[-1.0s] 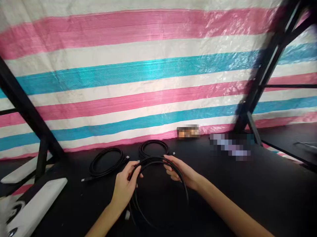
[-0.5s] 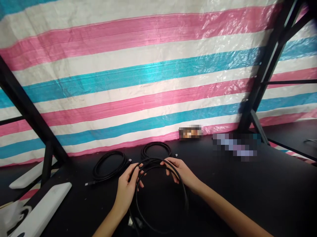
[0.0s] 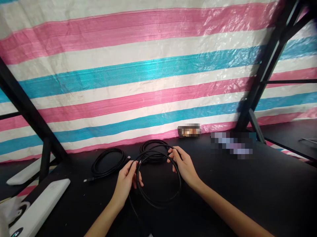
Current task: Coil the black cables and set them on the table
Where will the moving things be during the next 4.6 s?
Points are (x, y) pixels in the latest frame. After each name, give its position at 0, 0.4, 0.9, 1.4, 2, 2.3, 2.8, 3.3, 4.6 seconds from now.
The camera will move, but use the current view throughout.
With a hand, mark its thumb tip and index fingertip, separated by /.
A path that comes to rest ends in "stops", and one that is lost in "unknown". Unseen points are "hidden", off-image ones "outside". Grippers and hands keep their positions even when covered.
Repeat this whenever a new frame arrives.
black HDMI cable: (158, 176) (161, 167) (156, 164) (156, 159) (154, 163) (156, 164) (145, 163) (143, 165) (150, 158)
left hand: (138, 162)/(140, 168) (142, 166)/(146, 170) (127, 160)/(132, 163) (119, 157)/(124, 166) (122, 159)/(125, 173) (130, 161)/(132, 175) (108, 157)/(115, 170) (105, 157)/(112, 169) (112, 158)/(117, 169)
right hand: (173, 148)/(169, 152) (181, 144)/(177, 146) (182, 142)/(178, 144) (192, 142)/(186, 142) (189, 143)/(183, 143) (183, 142)/(177, 142) (170, 153)/(171, 158) (162, 183)/(163, 179) (186, 140)/(180, 137)

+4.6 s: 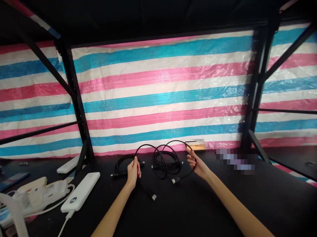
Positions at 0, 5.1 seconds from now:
left hand: (137, 157)/(139, 167) (111, 132)/(108, 129)
right hand: (191, 150)/(187, 148) (194, 135)/(207, 138)

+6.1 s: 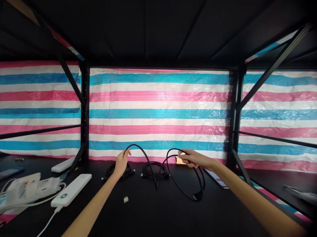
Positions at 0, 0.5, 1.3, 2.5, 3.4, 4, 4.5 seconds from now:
black HDMI cable: (163, 170) (155, 175) (152, 173) (152, 175) (152, 170) (155, 172) (150, 171)
left hand: (128, 149)/(130, 155) (139, 157)/(143, 163) (137, 165)/(135, 179) unknown
right hand: (177, 155)/(180, 157) (159, 157)/(154, 156) (164, 164)/(158, 162) (165, 159)/(163, 160) (171, 156)/(169, 156) (165, 161)/(163, 162) (157, 168)/(160, 163)

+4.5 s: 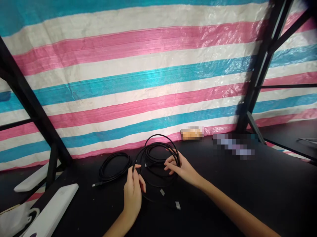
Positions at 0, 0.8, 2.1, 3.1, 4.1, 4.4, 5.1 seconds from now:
black HDMI cable: (158, 166) (156, 176) (161, 193) (163, 192) (164, 159) (158, 159) (158, 160)
left hand: (137, 171)/(140, 167) (143, 167)/(140, 160) (148, 172)/(147, 170) unknown
right hand: (168, 161)/(168, 149) (166, 164)/(165, 154) (174, 167)/(167, 162) (165, 162)/(165, 166) (180, 148)/(179, 151) (172, 154)/(169, 159) (167, 163)/(166, 161)

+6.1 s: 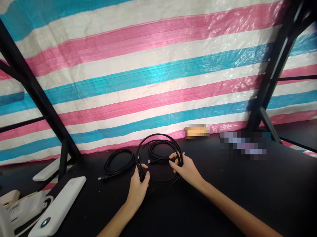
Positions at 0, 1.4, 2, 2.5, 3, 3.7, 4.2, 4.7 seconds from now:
black HDMI cable: (159, 159) (166, 182) (165, 191) (168, 195) (169, 208) (163, 194) (157, 184) (160, 186)
left hand: (149, 170)/(147, 168) (148, 167)/(149, 175) (148, 171)/(148, 163) (152, 173)/(151, 168) (155, 177)/(151, 169) (147, 167)/(146, 164) (142, 164)/(141, 161) unknown
right hand: (169, 161)/(170, 158) (171, 154)/(170, 154) (169, 166)/(166, 160) (171, 163)/(164, 157) (168, 175)/(160, 168) (168, 172)/(163, 165) (170, 171)/(171, 176) (171, 168)/(167, 168)

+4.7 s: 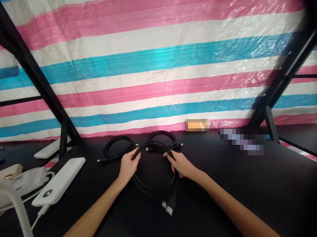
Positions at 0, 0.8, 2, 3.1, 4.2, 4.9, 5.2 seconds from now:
black HDMI cable: (156, 171) (159, 164) (157, 150) (155, 162) (162, 173) (162, 177) (161, 180)
right hand: (168, 156)/(164, 157) (167, 151)/(164, 149) (165, 150)/(166, 146) (169, 151)/(167, 154) (169, 151)/(166, 144) (169, 151)/(163, 146) (169, 152)/(164, 147)

